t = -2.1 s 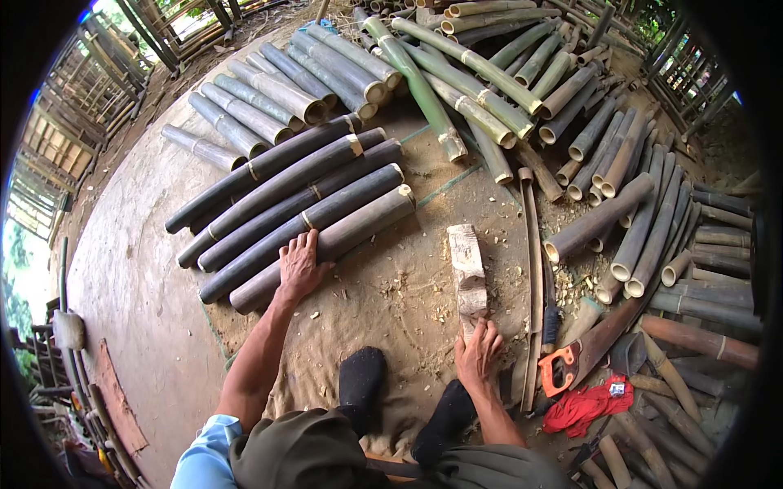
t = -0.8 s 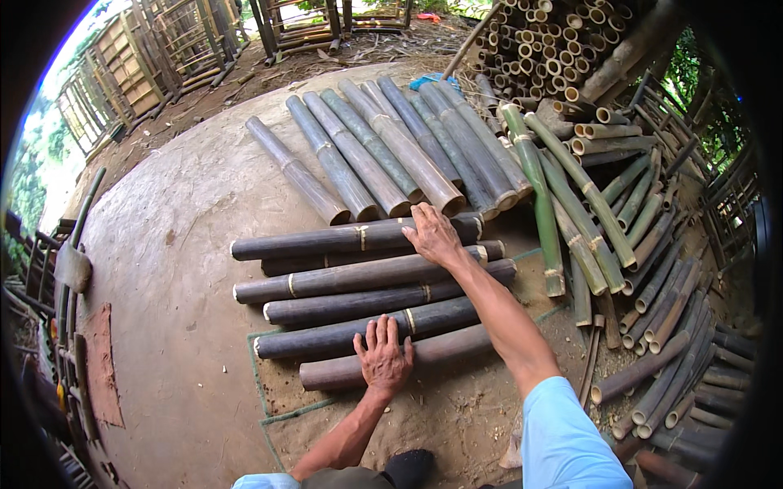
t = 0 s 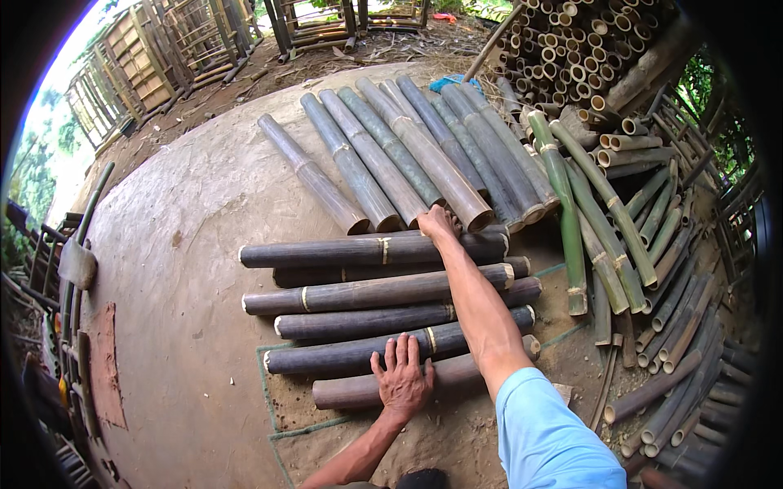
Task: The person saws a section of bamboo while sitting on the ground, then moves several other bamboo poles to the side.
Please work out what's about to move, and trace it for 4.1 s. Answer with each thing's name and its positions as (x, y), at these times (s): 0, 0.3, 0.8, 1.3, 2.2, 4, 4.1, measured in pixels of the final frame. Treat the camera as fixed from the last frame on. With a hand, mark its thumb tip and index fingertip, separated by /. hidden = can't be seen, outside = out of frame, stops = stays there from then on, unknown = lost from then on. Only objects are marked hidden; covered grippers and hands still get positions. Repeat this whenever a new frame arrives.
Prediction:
grey-brown bamboo pole: (373, 159) (373, 159) (378, 160) (376, 154) (372, 155) (489, 440) (466, 419)
left hand: (428, 362)/(411, 338) (430, 363)/(414, 338) (430, 364)/(415, 340) (428, 367)/(414, 341) (427, 366)/(413, 341) (412, 427)/(420, 420) (414, 427)/(420, 421)
right hand: (422, 214)/(435, 211) (417, 238)/(430, 228) (415, 242)/(436, 224) (372, 221)/(385, 206) (400, 219)/(425, 203) (618, 430)/(604, 429) (611, 432)/(600, 431)

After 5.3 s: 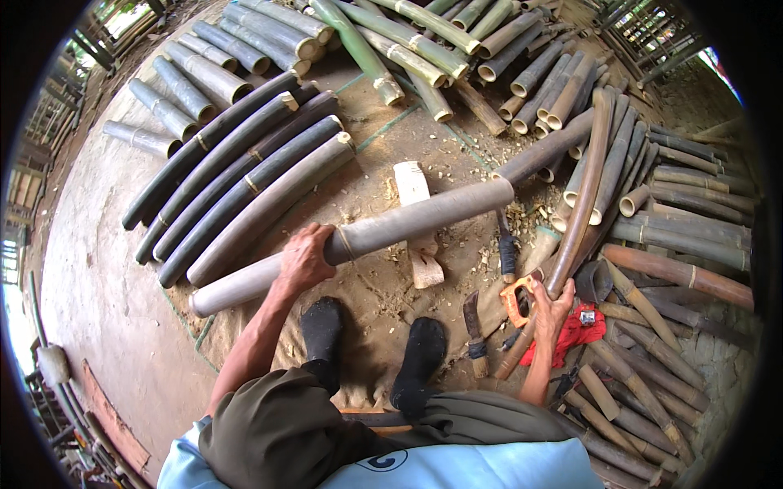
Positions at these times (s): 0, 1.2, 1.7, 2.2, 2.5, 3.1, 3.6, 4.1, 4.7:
grey-brown bamboo pole: (355, 241) (333, 251) (340, 251) (355, 246) (364, 243) stops
brown split bamboo measuring strip: (577, 226) (284, 234) (273, 266) (312, 255) (327, 250) (336, 253) (336, 249) (335, 247) (339, 243)
curved knife with wrapped wooden handle: (475, 335) hidden hidden (477, 281) (470, 263) (469, 282) (460, 268) (459, 260) (460, 240)
left hand: (330, 269)/(333, 232) (308, 237)/(309, 208) (310, 255)/(308, 236) (303, 267)/(299, 241) (329, 261)/(317, 232) (327, 271)/(319, 239) (329, 267)/(321, 236) (325, 271)/(318, 237) (322, 270)/(318, 239)
right hand: (538, 279)/(547, 277) (480, 331)/(490, 314) (509, 340)/(517, 332) (478, 278)/(474, 276) (460, 259)/(465, 252) (459, 290)/(458, 283) (452, 275)/(454, 274) (453, 265)/(459, 257) (454, 245)/(459, 241)

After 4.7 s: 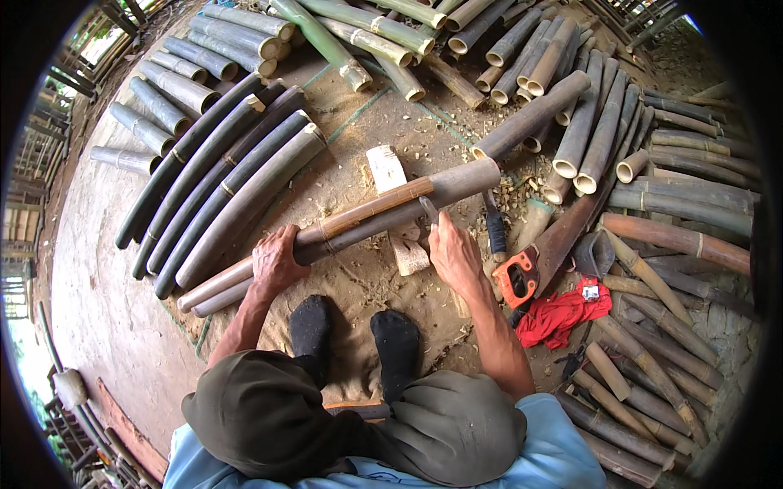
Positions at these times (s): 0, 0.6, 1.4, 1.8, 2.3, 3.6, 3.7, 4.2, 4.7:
grey-brown bamboo pole: (349, 236) (347, 234) (351, 230) (347, 228) (331, 242) (331, 241) (328, 241) (335, 242) (328, 240)
brown split bamboo measuring strip: (308, 237) (304, 239) (564, 146) (588, 217) stops
curved knife with wrapped wooden handle: (434, 220) (452, 289) (449, 301) stops
hand saw with orange handle: (553, 246) (553, 246) (553, 246) (553, 246) (553, 246) (457, 320) (449, 312) (422, 240) (412, 260)
left hand: (304, 265)/(296, 234) (303, 256)/(295, 226) (391, 163)/(408, 106) (337, 249)/(334, 214) (329, 261)/(329, 213) (392, 199)/(374, 203) (393, 201)/(374, 202) (400, 205)/(377, 206) (387, 240)/(372, 206)
right hand: (433, 226)/(438, 222) (446, 299)/(463, 273) (517, 224)/(523, 223) (511, 206)/(538, 202) (407, 267)/(432, 251) (480, 354)/(484, 324) (471, 350)/(475, 318) (447, 288)/(452, 260) (448, 320)/(448, 297)

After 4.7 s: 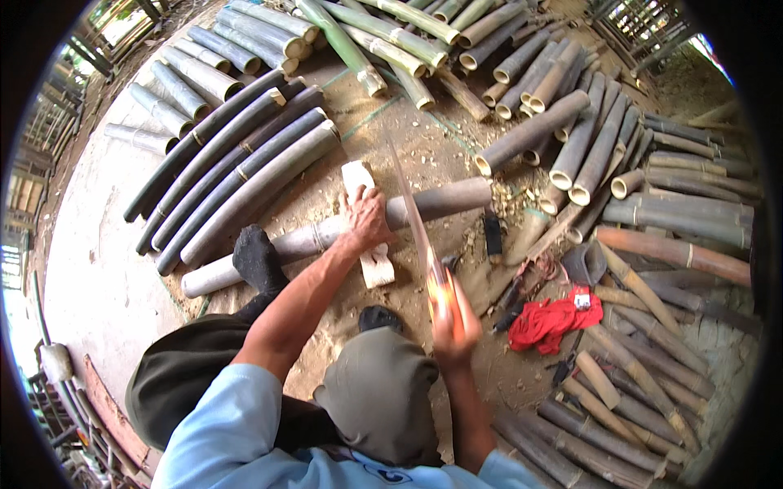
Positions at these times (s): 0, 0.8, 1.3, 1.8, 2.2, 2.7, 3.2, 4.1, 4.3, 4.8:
hand saw with orange handle: (422, 242) (427, 229) (436, 254) (435, 297) (426, 253) (431, 287) (437, 310) (425, 299) (426, 270) (441, 258)
left hand: (392, 237)/(381, 204) (388, 238)/(383, 208) (386, 239)/(380, 207) (387, 237)/(380, 207) (386, 243)/(379, 212) (385, 238)/(376, 206) (381, 233)/(377, 205) (386, 234)/(379, 205) (386, 234)/(380, 204) (441, 222)/(433, 202)
right hand: (448, 311)/(449, 289) (442, 288)/(448, 263) (451, 314)/(456, 290) (453, 350)/(459, 326) (447, 319)/(451, 295) (451, 350)/(455, 326) (458, 366)/(460, 342) (452, 346)/(455, 323) (447, 333)/(449, 311) (429, 323)/(438, 297)

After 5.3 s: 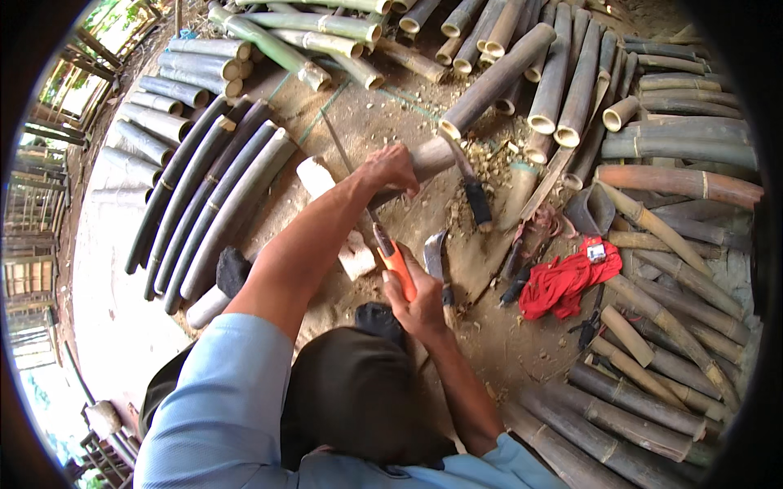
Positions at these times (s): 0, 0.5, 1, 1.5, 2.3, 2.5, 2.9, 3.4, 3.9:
grey-brown bamboo pole: (318, 230) (317, 234) (309, 233) (304, 230) (313, 228) (303, 227) (290, 224) (250, 269) (250, 269)
hand saw with orange handle: (371, 214) (376, 236) (395, 283) (402, 297) (375, 210) (408, 298) (378, 237) (445, 316) (490, 292)
short bamboo offcut: hidden hidden hidden hidden hidden hidden (400, 171) (374, 143) hidden
left hand: (410, 198)/(398, 182) (404, 188)/(391, 172) (395, 194)/(384, 178) (400, 192)/(384, 179) (408, 198)/(398, 183) (402, 200)/(390, 185) (400, 190)/(385, 173) (379, 125)/(378, 140) unknown
right hand: (391, 283)/(397, 255) (399, 307)/(406, 278) (420, 346)/(423, 319) (424, 352)/(427, 324) (394, 286)/(401, 260) (432, 369)/(439, 341) (400, 313)/(409, 282) (477, 377)/(478, 350) (491, 353)/(506, 325)

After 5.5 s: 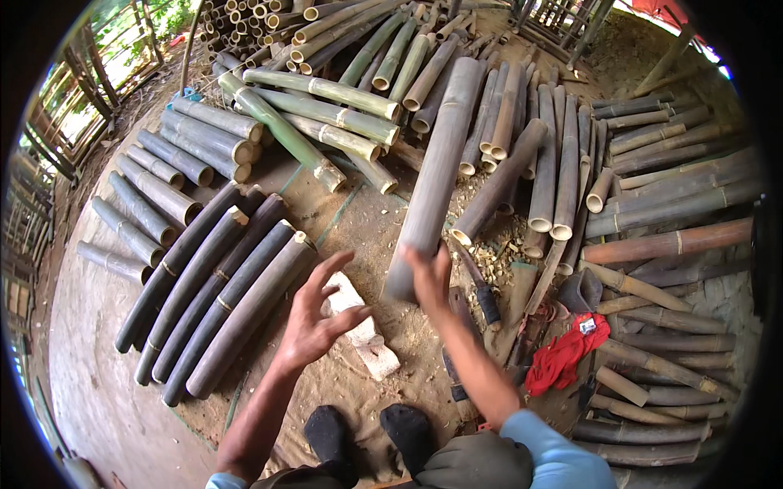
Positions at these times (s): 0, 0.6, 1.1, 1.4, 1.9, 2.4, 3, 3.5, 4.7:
grey-brown bamboo pole: (433, 177) (453, 150) (457, 157) stops
dark grey-green bamboo pole: (142, 208) (142, 208) (142, 208) (142, 208) (142, 208) (138, 212) (152, 258) (301, 380) (322, 342)
brown split bamboo measuring strip: (551, 267) (551, 267) (551, 267) hidden hidden hidden hidden hidden (575, 238)
left hand: (366, 312)/(350, 257) (321, 349)/(321, 335) (214, 323)/(183, 320) (224, 321)/(196, 319) (231, 325)/(200, 323) (233, 327)/(201, 324) (218, 323)/(188, 321) (272, 385)/(293, 371) (313, 369)/(294, 332)
right hand: (399, 254)/(416, 239) (441, 203)/(465, 190) (332, 265)/(328, 232) (213, 273)/(203, 256) (166, 237)/(172, 220) (169, 240)/(179, 219) (256, 286)/(251, 275) (454, 313)/(429, 284) (559, 301)/(565, 289)

